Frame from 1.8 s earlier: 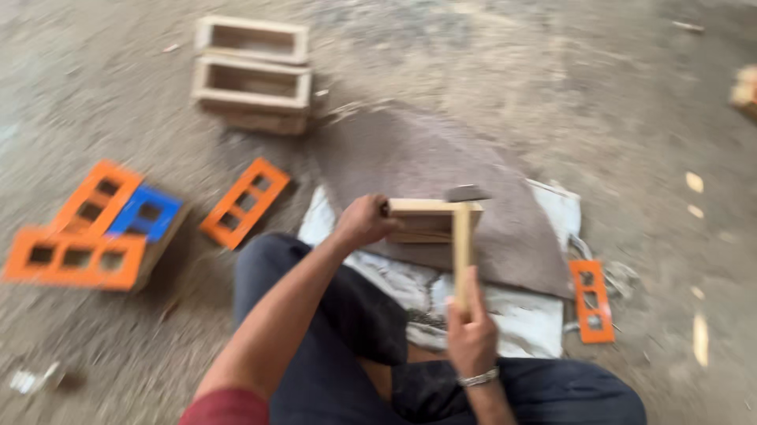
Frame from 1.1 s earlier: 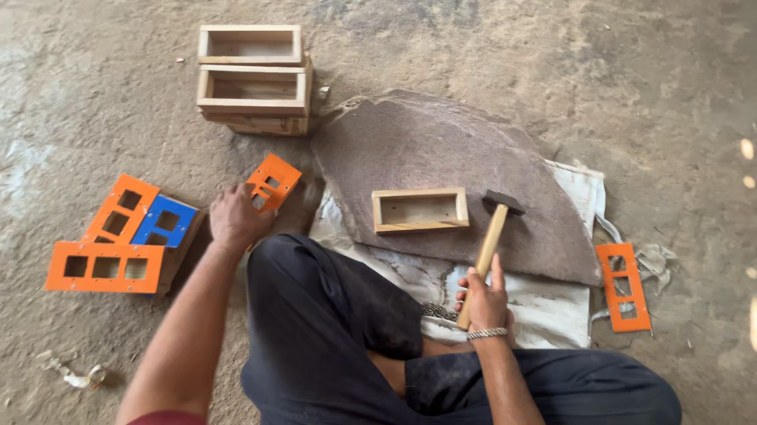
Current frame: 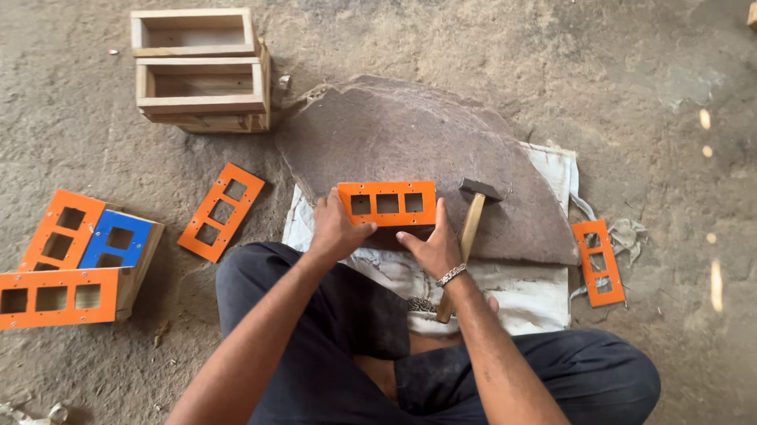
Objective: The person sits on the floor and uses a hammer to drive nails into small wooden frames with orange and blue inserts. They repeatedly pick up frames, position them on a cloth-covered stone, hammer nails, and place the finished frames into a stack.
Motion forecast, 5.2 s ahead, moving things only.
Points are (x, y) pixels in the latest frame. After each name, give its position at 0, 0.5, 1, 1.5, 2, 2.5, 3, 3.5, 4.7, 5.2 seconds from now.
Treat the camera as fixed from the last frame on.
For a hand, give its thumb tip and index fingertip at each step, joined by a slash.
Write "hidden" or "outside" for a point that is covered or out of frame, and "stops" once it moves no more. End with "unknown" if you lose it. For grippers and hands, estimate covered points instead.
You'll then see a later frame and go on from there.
hammer with wooden handle: (470, 233) (470, 233) (470, 233) (470, 233) (494, 239) (544, 262) (534, 249) (524, 244) (470, 218) (462, 210)
left hand: (373, 226)/(345, 192) (339, 226)/(343, 183) (346, 225)/(349, 172) (367, 226)/(355, 215) (392, 264)/(384, 245) (430, 304)/(434, 300) (421, 267)/(421, 266) (407, 182)/(408, 177) (413, 185)/(417, 173) (412, 183)/(402, 163)
right hand: (400, 236)/(445, 198) (438, 223)/(411, 164) (434, 225)/(421, 162) (408, 230)/(452, 174) (427, 275)/(483, 238) (470, 272)/(498, 251) (463, 269)/(476, 245) (464, 275)/(475, 253) (449, 281)/(467, 243) (450, 276)/(465, 238)

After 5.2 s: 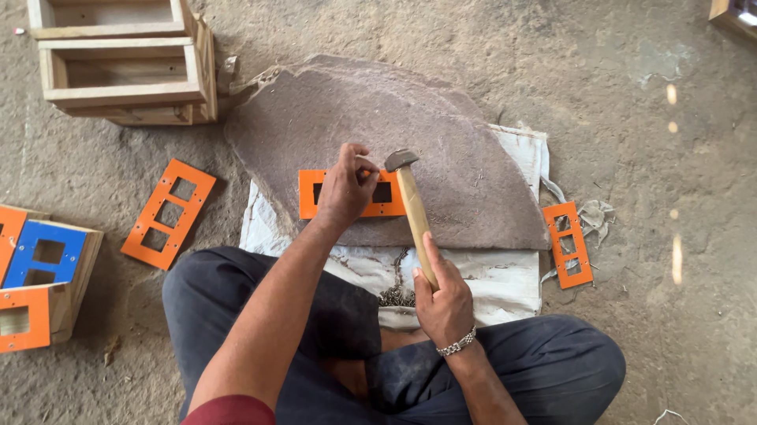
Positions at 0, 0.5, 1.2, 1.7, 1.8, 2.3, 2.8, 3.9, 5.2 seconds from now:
hammer with wooden handle: (415, 213) (412, 214) (428, 205) (450, 234) (455, 238) (456, 237) (453, 234) (454, 233) (412, 222)
rectangular wooden frame: (352, 197) (352, 197) (352, 197) (352, 197) (352, 197) (377, 191) stops
orange three-hole plate: (352, 194) (352, 194) (352, 194) (352, 194) (352, 194) (378, 188) stops
left hand: (374, 173)/(363, 152) (376, 174)/(362, 152) (361, 167)/(356, 154) (356, 169)/(354, 143) (346, 194)/(332, 149) (333, 215)/(333, 160) (391, 273)/(405, 240) (362, 219)/(358, 212) (355, 170)/(359, 164)
right hand: (416, 270)/(429, 230) (416, 274)/(428, 235) (422, 259)/(435, 225) (435, 270)/(461, 238) (438, 267)/(460, 240) (440, 254)/(460, 234) (435, 250)/(454, 230) (437, 252)/(458, 231) (409, 279)/(425, 241)

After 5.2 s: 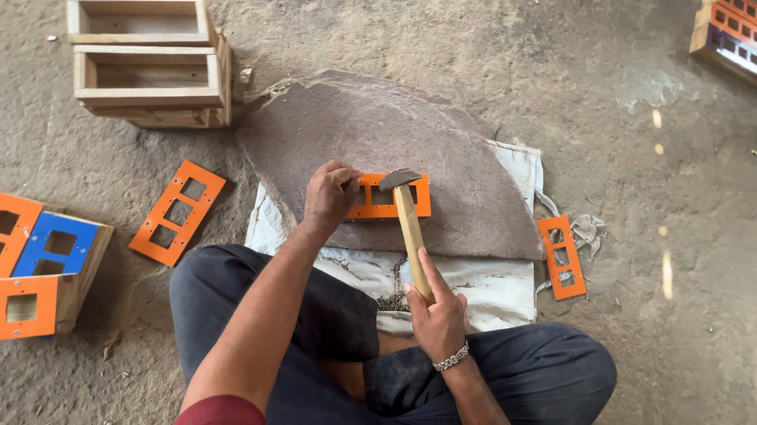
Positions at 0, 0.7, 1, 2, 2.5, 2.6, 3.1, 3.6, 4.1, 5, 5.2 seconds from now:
hammer with wooden handle: (410, 230) (395, 211) (397, 206) (402, 210) (462, 240) (463, 239) (453, 242) (441, 242) (428, 242) stops
rectangular wooden frame: (381, 198) (381, 198) (381, 198) (381, 198) (374, 190) (350, 173) (348, 189) (352, 205) stops
orange three-hole plate: (381, 196) (381, 196) (381, 196) (381, 196) (374, 186) (349, 170) (348, 186) (352, 202) stops
left hand: (356, 181)/(360, 174) (355, 178)/(347, 150) (356, 179)/(345, 150) (342, 174)/(336, 151) (363, 207)/(360, 156) (366, 208)/(335, 162) (345, 195)/(363, 164) (400, 294)/(395, 281) (396, 304)/(393, 301) (364, 180)/(367, 175) (368, 179)/(370, 171)
right hand: (407, 287)/(423, 249) (397, 266)/(406, 227) (399, 264)/(409, 225) (404, 265)/(415, 229) (441, 274)/(470, 243) (440, 274)/(468, 243) (433, 269)/(461, 242) (425, 271)/(451, 236) (416, 276)/(439, 243) stops

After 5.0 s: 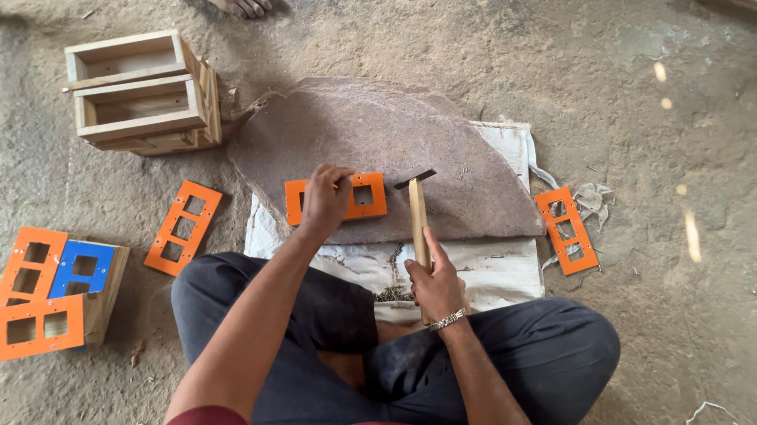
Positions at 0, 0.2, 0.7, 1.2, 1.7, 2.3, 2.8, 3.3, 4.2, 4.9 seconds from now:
hammer with wooden handle: (419, 227) (419, 227) (420, 215) (403, 213) (403, 202) (576, 138) (428, 201) (430, 238) (441, 228) (438, 221)
left hand: (350, 177)/(354, 171) (355, 175)/(356, 167) (363, 180)/(365, 176) (362, 179)/(361, 159) (362, 179)/(351, 151) (347, 178)/(339, 149) (344, 175)/(332, 148) (398, 308)/(402, 289) (306, 182)/(308, 176) (318, 182)/(320, 178)
right hand: (408, 263)/(429, 228) (407, 264)/(430, 229) (409, 266)/(428, 227) (405, 265)/(414, 227) (403, 256)/(409, 219) (462, 233)/(509, 193) (425, 263)/(438, 225) (418, 263)/(443, 236) (425, 256)/(448, 223) (423, 264)/(448, 227)

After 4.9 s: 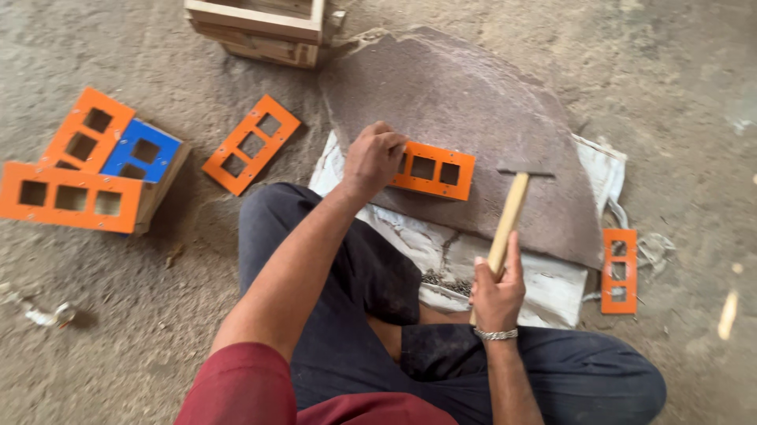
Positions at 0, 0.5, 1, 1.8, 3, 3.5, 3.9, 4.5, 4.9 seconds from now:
hammer with wooden handle: (506, 224) (449, 189) (436, 188) (685, 257) hidden hidden (488, 260) (496, 243) (497, 239)
rectangular wooden frame: (422, 171) (422, 171) (422, 171) (422, 171) hidden hidden (417, 176) (134, 128) (126, 158)
orange three-hole plate: (422, 168) (422, 168) (422, 168) (422, 168) hidden hidden (418, 171) (134, 122) (124, 155)
left hand: (401, 144)/(404, 140) (401, 142)/(405, 127) (402, 144)/(393, 114) (380, 136)/(380, 118) unknown
right hand: (478, 262)/(515, 235) (440, 247)/(460, 209) (432, 242)/(446, 203) (471, 235)/(485, 224) (690, 421)/outside unknown

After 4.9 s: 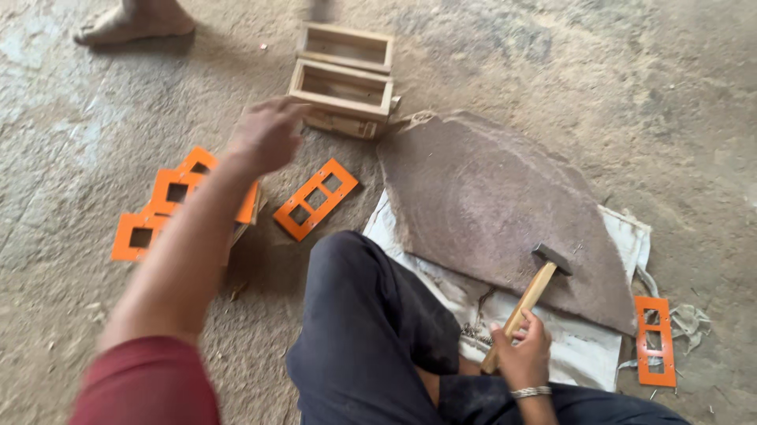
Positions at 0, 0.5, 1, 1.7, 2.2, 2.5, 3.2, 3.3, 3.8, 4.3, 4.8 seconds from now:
hammer with wooden handle: (529, 300) (536, 300) (539, 305) (530, 305) (540, 290) (535, 313) (488, 279) (516, 281) (530, 294) (522, 298) (520, 306)
rectangular wooden frame: (341, 89) (396, 142) (463, 229) (467, 231) (466, 231) (463, 232) (495, 234) (492, 228) (466, 231) stops
orange three-hole plate: (316, 198) (316, 198) (316, 198) (316, 198) (316, 198) (316, 198) (316, 198) (316, 198) (316, 199) (437, 209) (468, 229)
left hand: (295, 137)/(303, 110) (386, 170)/(383, 163) (458, 223)/(449, 221) (445, 225)/(451, 215) (453, 224)/(456, 219) (422, 227)/(422, 202) (456, 242)/(452, 223) (456, 242)/(446, 229) (329, 215)/(308, 191) (417, 232)/(418, 199) (439, 240)/(413, 193)
right hand: (494, 331)/(526, 314) (510, 318)/(511, 315) (535, 317)/(516, 308) (507, 336)/(544, 309) (512, 338)/(546, 312) (506, 354)/(544, 326) (477, 330)/(503, 295) (492, 327)/(529, 306) (508, 309)/(527, 292) (490, 316)/(518, 308) (495, 260)/(541, 246)

